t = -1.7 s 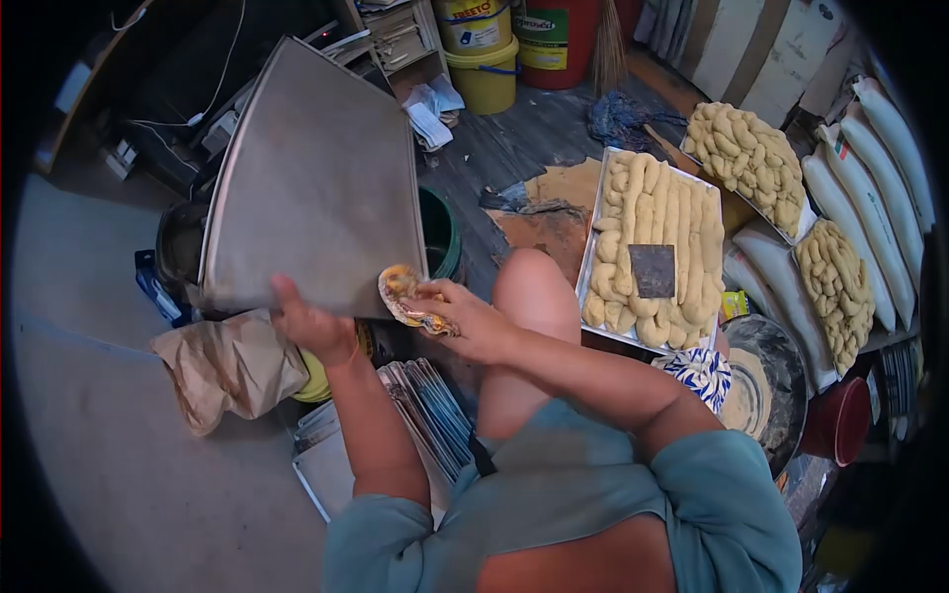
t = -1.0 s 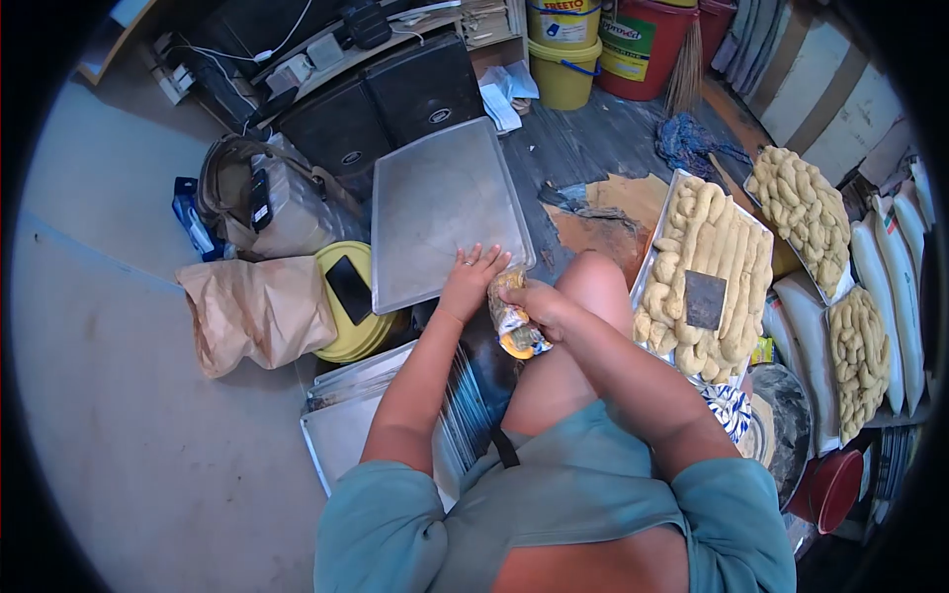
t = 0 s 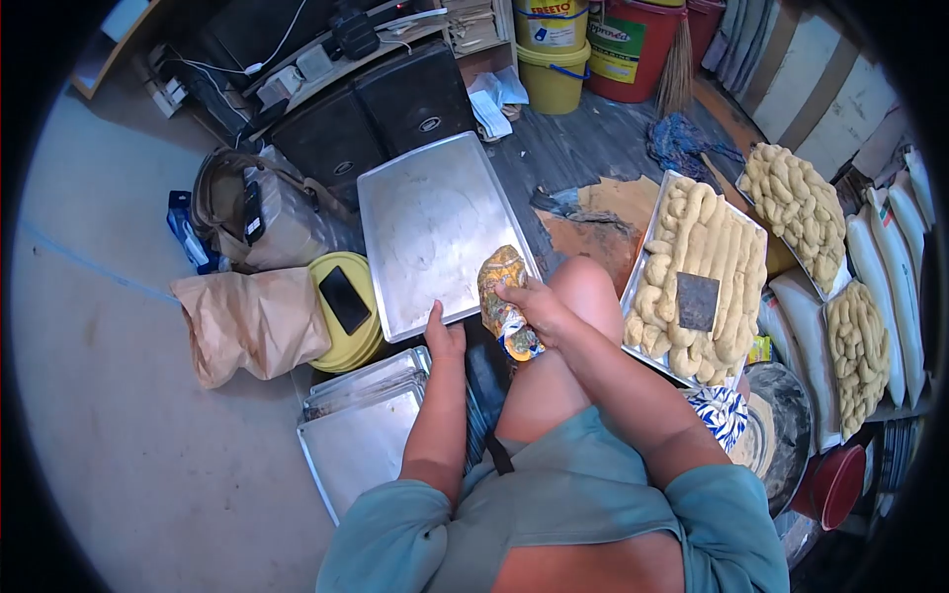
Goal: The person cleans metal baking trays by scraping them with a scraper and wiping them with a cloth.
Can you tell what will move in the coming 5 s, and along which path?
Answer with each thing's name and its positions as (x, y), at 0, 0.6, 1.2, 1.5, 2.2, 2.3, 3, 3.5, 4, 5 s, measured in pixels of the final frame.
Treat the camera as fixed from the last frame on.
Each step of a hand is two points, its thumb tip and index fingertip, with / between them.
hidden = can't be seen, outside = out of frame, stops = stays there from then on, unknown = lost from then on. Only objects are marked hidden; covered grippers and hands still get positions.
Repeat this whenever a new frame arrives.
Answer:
metal baking tray: (442, 233) (448, 202) stops
metal baking tray: (360, 452) (360, 452) (360, 452) (382, 483) (391, 478) (393, 477) (397, 482) (278, 374) (383, 282) (727, 309)
colorful patterned cloth: (507, 301) (500, 300) (490, 314) (494, 313) (497, 310) (498, 310) (498, 308) (498, 306) (580, 224) (519, 267)
left hand: (437, 299)/(435, 292) (438, 265)/(443, 262) (396, 404)/(385, 394) (385, 385)/(376, 381) (394, 400)/(382, 396) (393, 399)/(382, 397) (356, 357)/(342, 377) unknown
right hand: (497, 285)/(492, 285) (490, 283)/(486, 279) (477, 300)/(475, 295) (481, 300)/(478, 294) (486, 294)/(480, 290) (486, 295)/(480, 290) (485, 295)/(478, 294) (489, 288)/(480, 292) (585, 235)/(550, 238) (482, 322)/(451, 283)

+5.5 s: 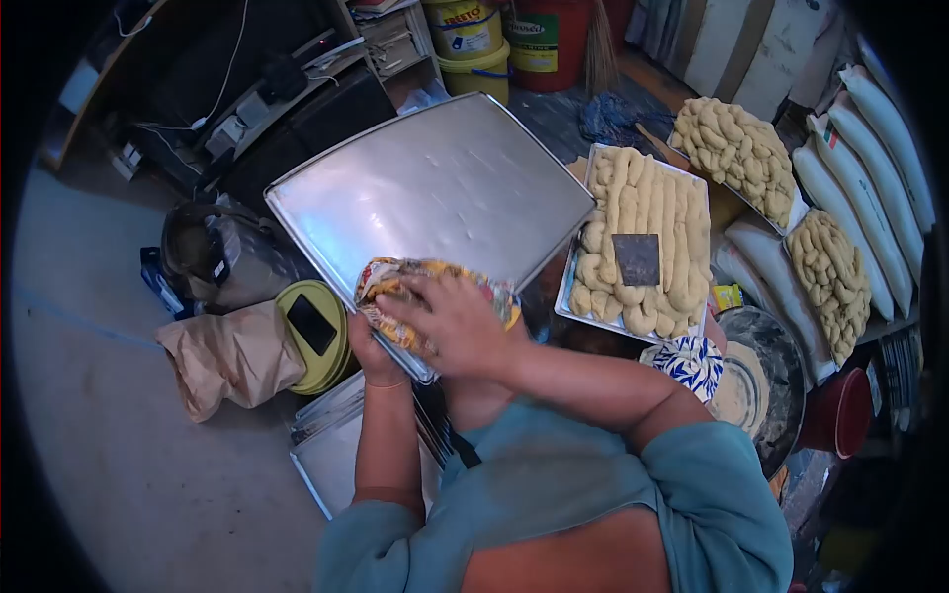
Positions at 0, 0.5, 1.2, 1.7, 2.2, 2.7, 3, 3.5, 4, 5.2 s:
metal baking tray: (430, 215) (404, 230) (407, 258) (390, 241) (526, 123) (501, 158) (461, 176) (452, 190) (431, 219) (402, 178)
colorful patterned cloth: (430, 299) (469, 221) (318, 127) (556, 155) (554, 152) (636, 165) (580, 271) (495, 256) (458, 244) (494, 335)
left hand: (372, 315)/(385, 281) (334, 329)/(354, 289) (359, 379)/(350, 321) (328, 352)/(326, 303) (458, 260)/(469, 208) (363, 265)/(333, 229) (384, 242)/(409, 215) (360, 283)/(401, 246) (340, 311)/(371, 271) (306, 232)/(337, 204)
right hand: (410, 334)/(384, 305) (488, 251)/(475, 221) (320, 161)/(305, 130) (552, 171)/(561, 161) (622, 81)/(554, 70) (606, 177)/(579, 171) (553, 195)/(553, 198) (430, 327)/(408, 288) (427, 287)/(417, 260) (495, 396)/(458, 361)

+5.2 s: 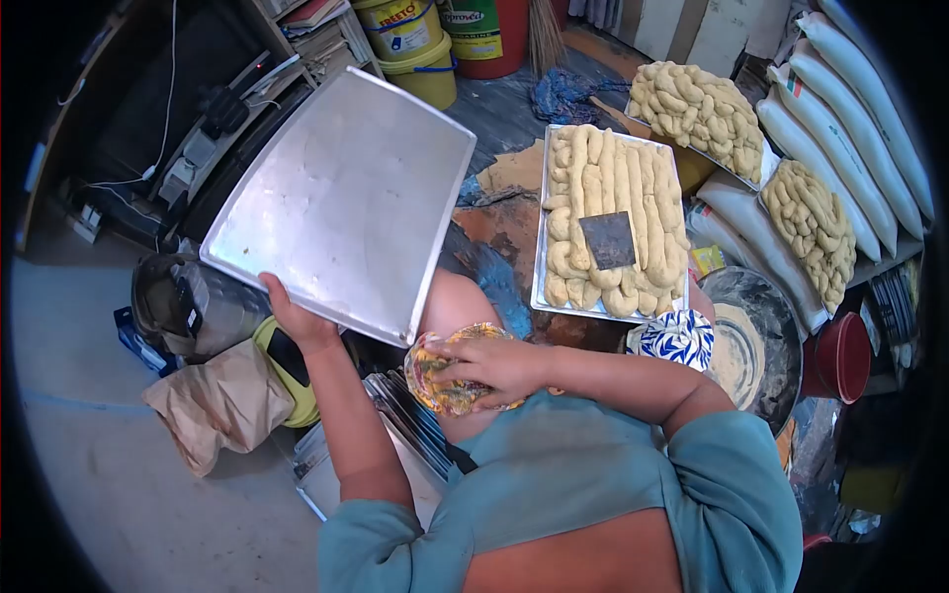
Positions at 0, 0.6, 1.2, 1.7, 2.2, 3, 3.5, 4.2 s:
metal baking tray: (348, 200) (368, 163) (418, 186) (423, 214) (428, 205) (429, 210) (400, 241) (376, 260)
colorful patterned cloth: (457, 371) (470, 388) stops
dark square scraper: (608, 240) (602, 244) (505, 258) (438, 177) (376, 267) (353, 259) (383, 168) (479, 172)
left hand: (260, 275)/(288, 239) (293, 223)/(319, 189) (359, 242)/(379, 213) (363, 294)/(379, 247) (376, 290)/(383, 248) (390, 303)/(367, 258) (352, 374)/(342, 321) (311, 378)/(307, 332)
right hand: (481, 409)/(437, 380) (628, 278)/(594, 220) (515, 294)/(496, 211) (427, 202)/(435, 142) (391, 302)/(371, 224) (353, 301)/(350, 213) (366, 199)/(392, 137) (489, 164)/(494, 175)

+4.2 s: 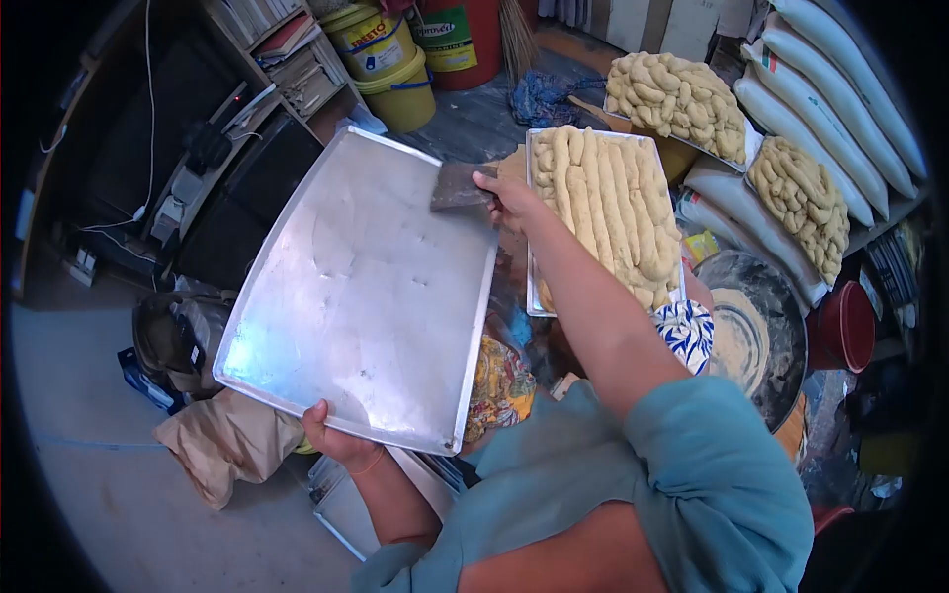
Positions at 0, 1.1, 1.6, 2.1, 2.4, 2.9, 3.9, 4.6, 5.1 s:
metal baking tray: (368, 285) (319, 253) (329, 236) (332, 295) (356, 266) (373, 263) (340, 315) (334, 288) (296, 271)
colorful patterned cloth: (498, 385) (440, 412) (339, 359) (444, 175) (372, 360) (225, 293) (290, 281) (344, 340) (450, 210)
dark square scraper: (461, 187) (584, 192) stops
left hand: (316, 406)/(307, 361) (280, 335)/(277, 303) (280, 337)/(282, 302) (275, 423)/(270, 373) (284, 353)/(296, 314) (329, 373)/(305, 331) (290, 445)/(261, 395) (278, 382)/(263, 340) (257, 374)/(255, 351)
right hand: (471, 177)/(477, 187) (456, 409)/(430, 386) (387, 342)/(353, 309) (466, 172)/(471, 157) (389, 377)/(359, 341) (216, 307)/(200, 266) (285, 274)/(247, 258) (361, 321)/(327, 310) (469, 188)/(466, 185)

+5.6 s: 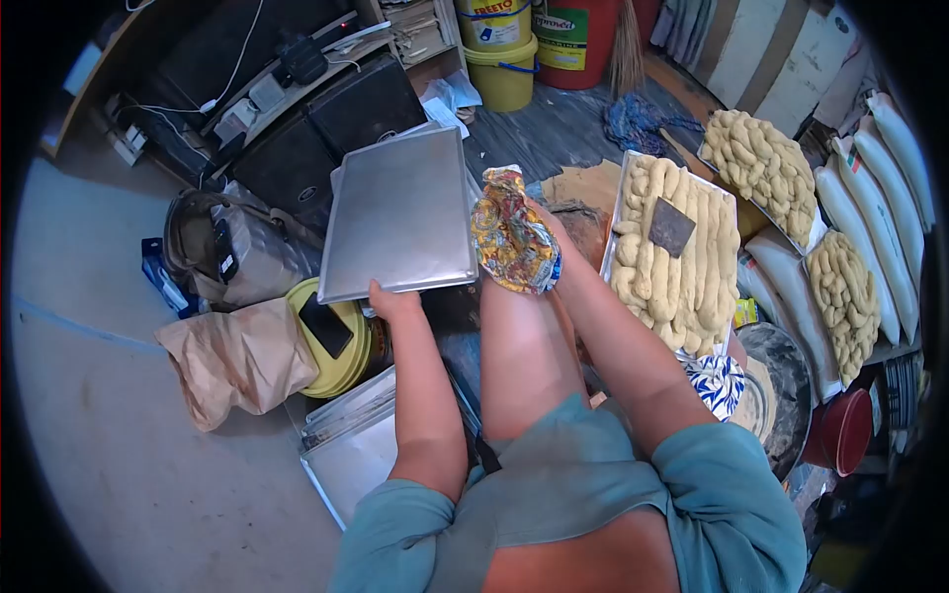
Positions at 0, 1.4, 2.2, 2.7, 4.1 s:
metal baking tray: (356, 463) (356, 463) (400, 491) (388, 502) (489, 202)
colorful patterned cloth: (513, 233) (452, 299) (451, 305) (451, 303) (634, 183)
left hand: (374, 275)/(377, 261) (422, 359)/(418, 342) (420, 415)/(404, 410) (377, 404)/(370, 419) (382, 358)/(392, 290)
right hand: (520, 198)/(499, 197) (441, 276)/(435, 267) (439, 283)/(430, 274) (444, 282)/(435, 272) (648, 169)/(654, 150)

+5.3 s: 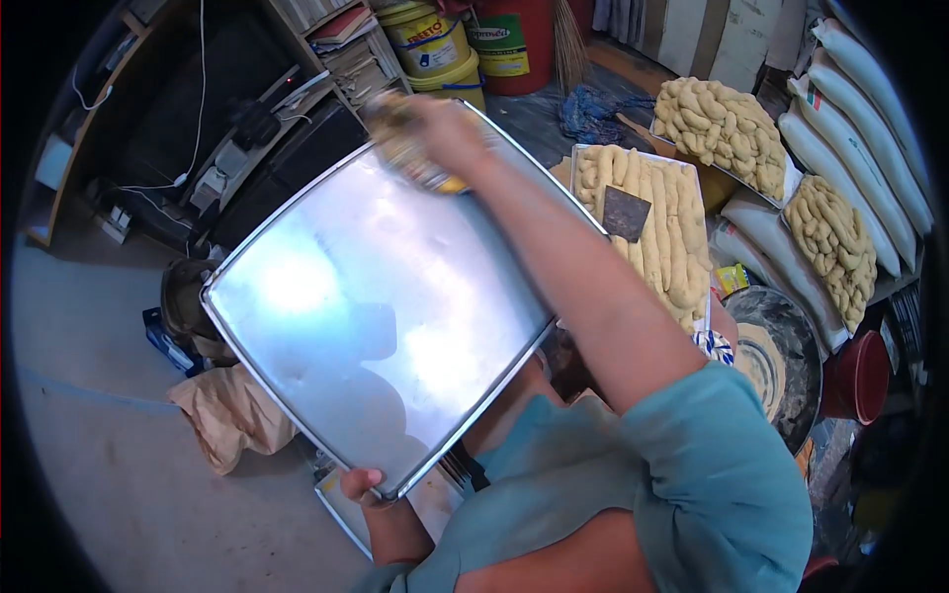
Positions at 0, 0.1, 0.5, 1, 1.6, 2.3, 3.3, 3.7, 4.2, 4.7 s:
metal baking tray: (389, 296) (379, 298) (403, 245) (388, 287) (392, 308) (394, 302) (361, 240) (536, 221) (465, 209) (377, 234)
colorful patterned cloth: (412, 144) (484, 133) (427, 339) (442, 237) (507, 147) (525, 183) (485, 211) (622, 124) (591, 228) (497, 377)
left hand: (369, 473)/(361, 420) (364, 476)/(359, 422) (379, 391)/(373, 340) (362, 461)/(359, 424) (347, 495)/(357, 461) (351, 490)/(344, 433) (350, 396)/(342, 344) (440, 366)/(480, 318) (343, 335)/(329, 296) (328, 329)/(341, 303)
right hand: (412, 127)/(405, 105) (489, 117)/(493, 100) (436, 339)/(389, 327) (419, 238)/(409, 198) (497, 136)/(521, 137) (521, 157)/(529, 145) (483, 193)/(489, 181) (601, 129)/(565, 117) (585, 197)/(566, 186) (478, 384)/(468, 338)

